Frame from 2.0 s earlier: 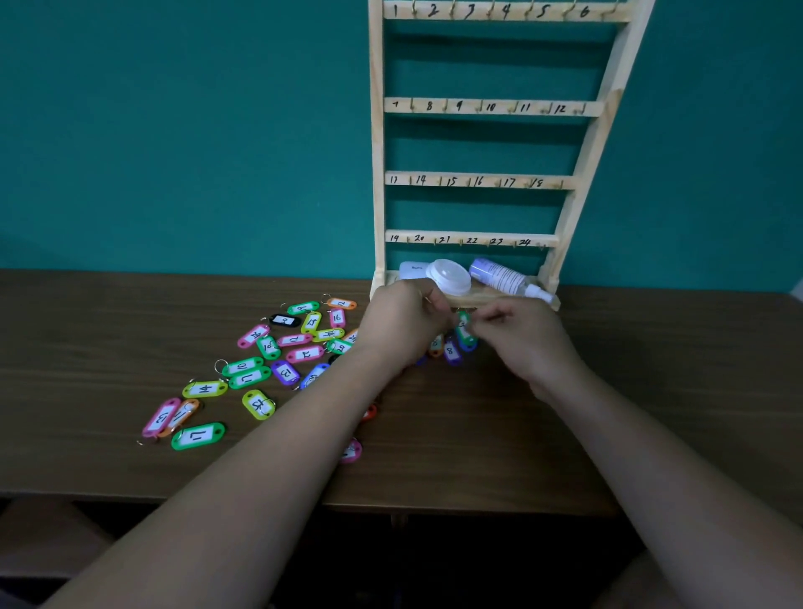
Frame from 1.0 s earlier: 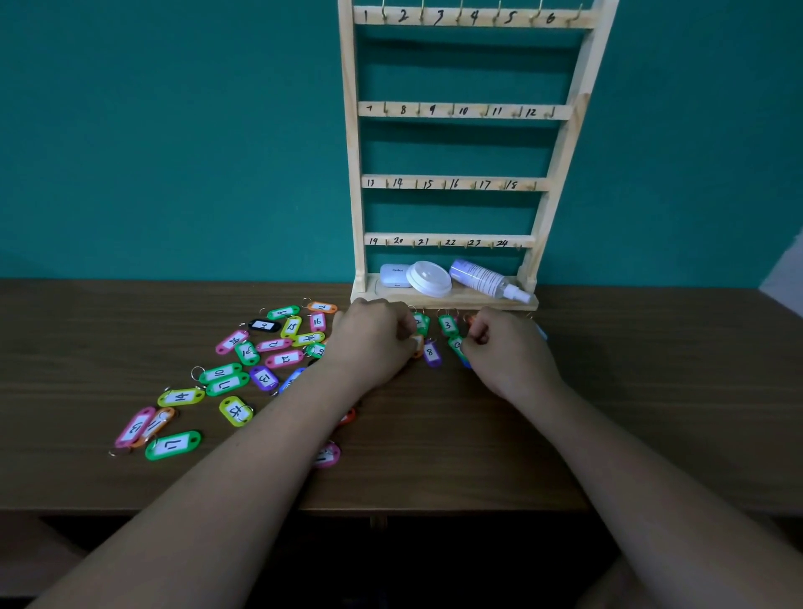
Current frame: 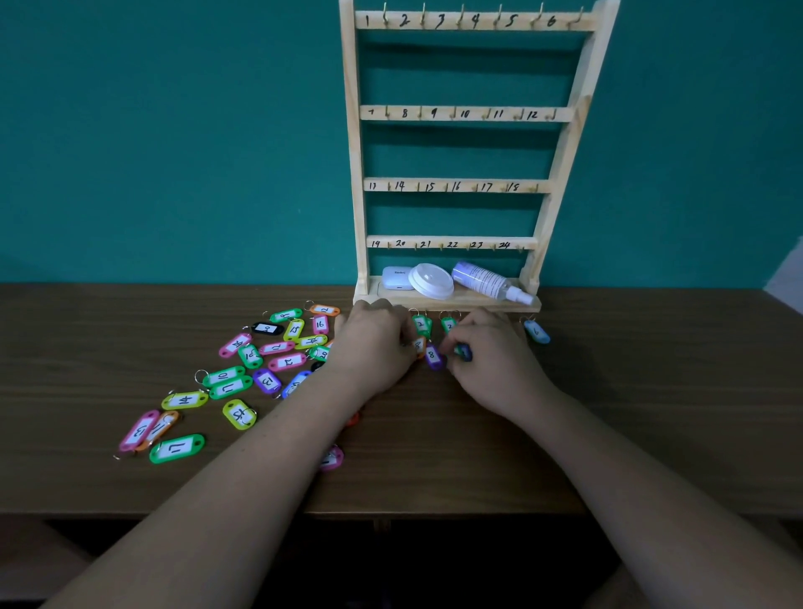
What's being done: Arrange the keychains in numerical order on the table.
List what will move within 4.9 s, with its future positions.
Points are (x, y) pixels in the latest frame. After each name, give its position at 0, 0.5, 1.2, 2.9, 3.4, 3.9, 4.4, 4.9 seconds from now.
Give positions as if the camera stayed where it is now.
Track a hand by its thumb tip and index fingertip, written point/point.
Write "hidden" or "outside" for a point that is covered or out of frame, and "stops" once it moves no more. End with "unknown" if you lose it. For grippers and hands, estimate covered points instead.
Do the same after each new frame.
green key tag 10: (223, 375) (223, 375) hidden (278, 384) (300, 381) (304, 374) (312, 370) (337, 352)
left hand: (411, 343)/(413, 337) (415, 347)/(415, 345) (323, 329)/(325, 330) (273, 367)/(260, 359) (161, 396)/(158, 381) (139, 419)/(149, 396) (215, 397)/(210, 382) (282, 425)/(280, 404)
right hand: (444, 356)/(438, 350) (434, 359)/(436, 352) (392, 353)/(388, 353) (286, 378)/(288, 371) (307, 376)/(309, 367) (312, 369)/(312, 361) (319, 364)/(320, 356) (346, 345)/(345, 336)

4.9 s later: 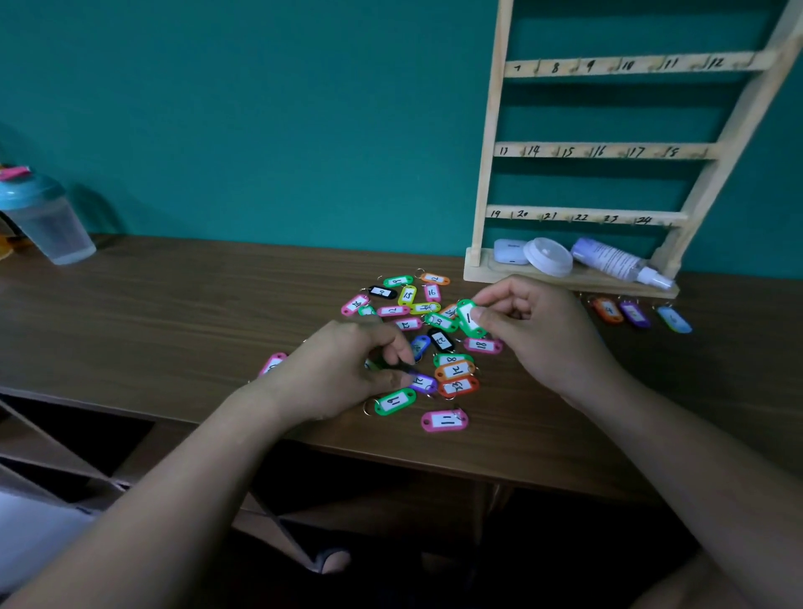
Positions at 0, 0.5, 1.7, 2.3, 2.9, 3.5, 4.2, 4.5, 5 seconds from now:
green key tag 10: (470, 318) (504, 299) (611, 315) (622, 346) stops
green key tag 10: (366, 310) (366, 310) (366, 310) (366, 310) (366, 310) (366, 310) (375, 320) (389, 308) (491, 349)
left hand: (410, 382)/(408, 362) (429, 355)/(432, 327) (471, 370)/(468, 346) (481, 364)/(473, 351) (381, 290)/(387, 293) (361, 299)/(356, 300) (370, 302)/(364, 308) (372, 285)/(372, 291) (485, 326)/(481, 328)
right hand: (475, 313)/(474, 304) (509, 293)/(509, 287) (608, 308)/(614, 301) (612, 333)/(619, 321) (532, 348)/(533, 339) (489, 362)/(493, 362) (490, 363)/(490, 363) (492, 354)/(491, 348) (493, 347)/(493, 345)

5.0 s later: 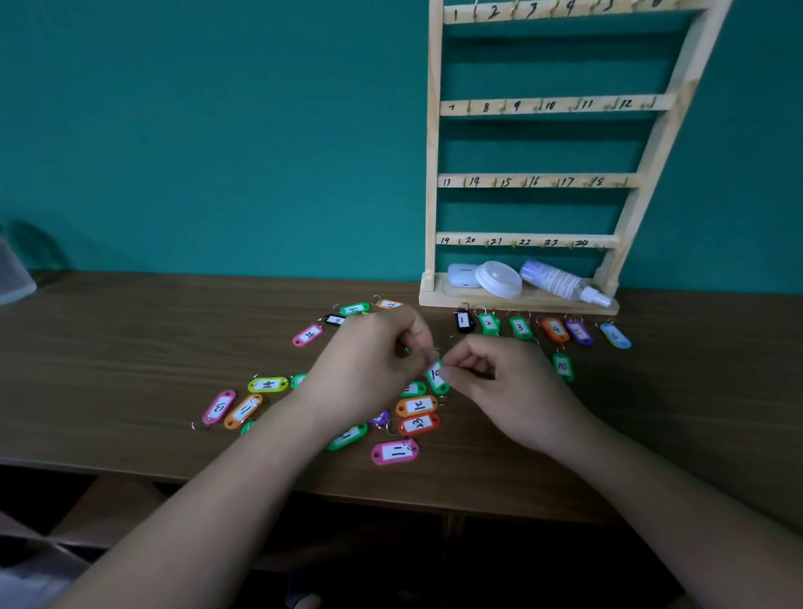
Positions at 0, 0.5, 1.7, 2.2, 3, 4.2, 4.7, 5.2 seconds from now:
green key tag 10: (437, 377) (551, 346) (557, 365) stops
pink key tag 11: (395, 452) (395, 452) (395, 452) (395, 452) (401, 448) (409, 377) (470, 380) (496, 330)
orange key tag 11: (243, 411) (243, 411) (243, 411) (243, 411) (243, 411) (294, 369) (414, 376) (490, 379)
left hand: (431, 354)/(426, 356) (424, 356)/(425, 362) (339, 355)/(344, 355) (330, 398)/(324, 391) (257, 348)/(265, 350) (303, 372)/(286, 370) (412, 373)/(417, 360) (480, 367)/(470, 360)
right hand: (441, 373)/(441, 372) (552, 341)/(555, 331) (456, 378)/(455, 376) (399, 420)/(401, 415) (389, 457)/(401, 440) (407, 384)/(414, 388) (458, 369)/(457, 361) (514, 336)/(524, 331)

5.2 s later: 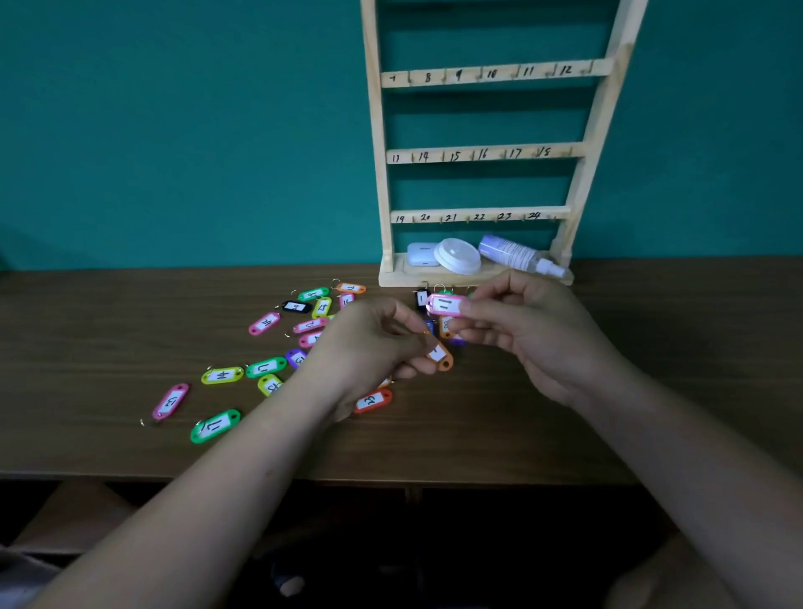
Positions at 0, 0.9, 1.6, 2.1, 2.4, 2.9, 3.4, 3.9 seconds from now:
pink key tag 11: (445, 305) (473, 312) (486, 320) (510, 315) (552, 303) (563, 330) (557, 330) (550, 332)
orange key tag 11: (438, 354) (464, 324) (492, 336) (515, 327) (552, 315) hidden hidden hidden
left hand: (431, 343)/(422, 337) (460, 312)/(463, 311) (468, 309)/(478, 308) (504, 308)/(490, 291) (539, 294)/(532, 288) (534, 317)/(543, 305) (502, 320)/(507, 316) (483, 325)/(484, 320)
right hand: (462, 310)/(472, 304) (479, 312)/(490, 317) (494, 322)/(496, 324) (518, 314)/(518, 315) (554, 302)/(553, 303) (553, 321)/(560, 323) stops

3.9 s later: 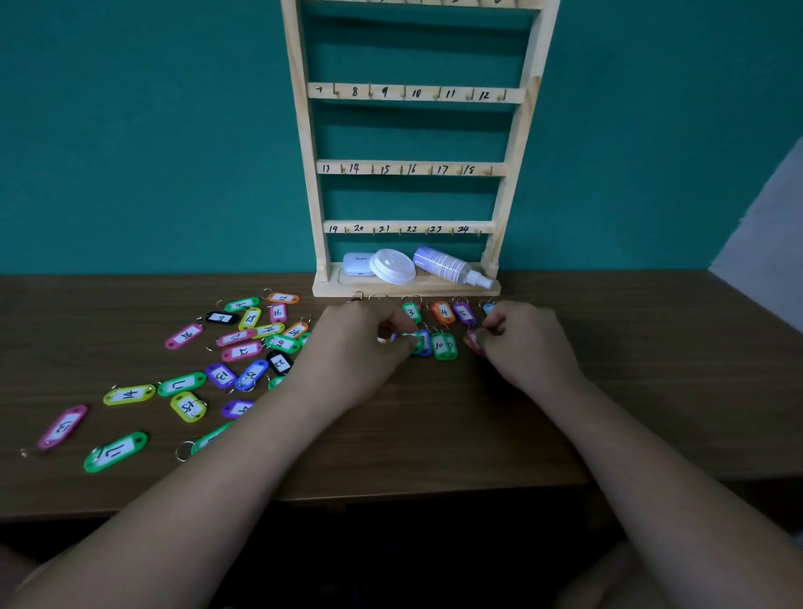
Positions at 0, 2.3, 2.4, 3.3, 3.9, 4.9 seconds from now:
right hand: (475, 330)/(481, 328) (256, 416)/(256, 401) (245, 425)/(247, 412) (267, 379)/(262, 376) (278, 369)/(273, 368) (315, 347)/(299, 343)

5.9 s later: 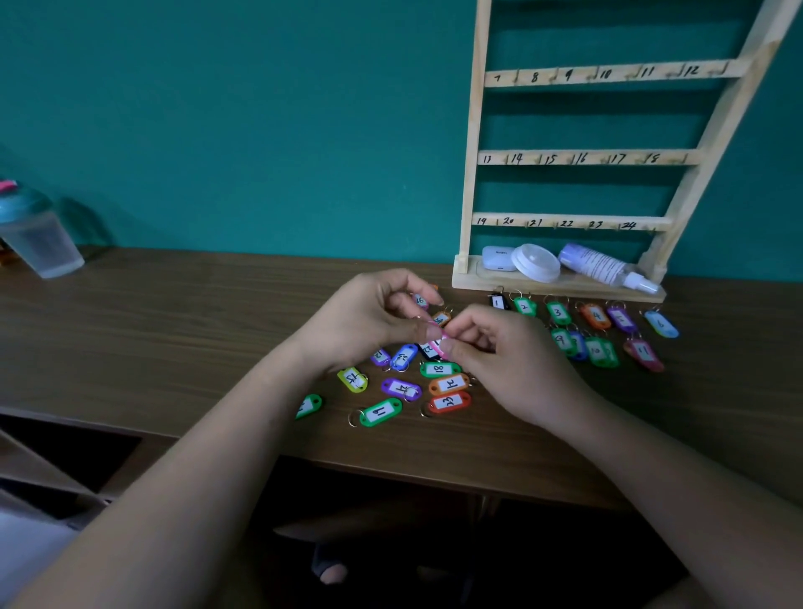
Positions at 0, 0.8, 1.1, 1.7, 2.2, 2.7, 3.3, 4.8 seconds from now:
pink key tag 12: (433, 345) (478, 320) (470, 327) (473, 328) (482, 319) (485, 319) (496, 317) (522, 309)
orange key tag 12: (422, 286) (422, 286) (422, 286) (422, 286) (422, 286) (422, 286) (422, 286) (439, 275)
left hand: (434, 335)/(431, 305) (377, 320)/(371, 314) (396, 375)/(402, 360) (411, 378)/(401, 370) (392, 323)/(381, 331) (410, 321)/(412, 317) (384, 295)/(386, 298) (434, 252)/(426, 255)
right hand: (443, 345)/(444, 341) (483, 319)/(480, 310) (474, 328)/(472, 317) (475, 330)/(471, 318) (485, 322)/(481, 309) (487, 321)/(484, 311) (495, 320)/(492, 312) (514, 313)/(513, 304)

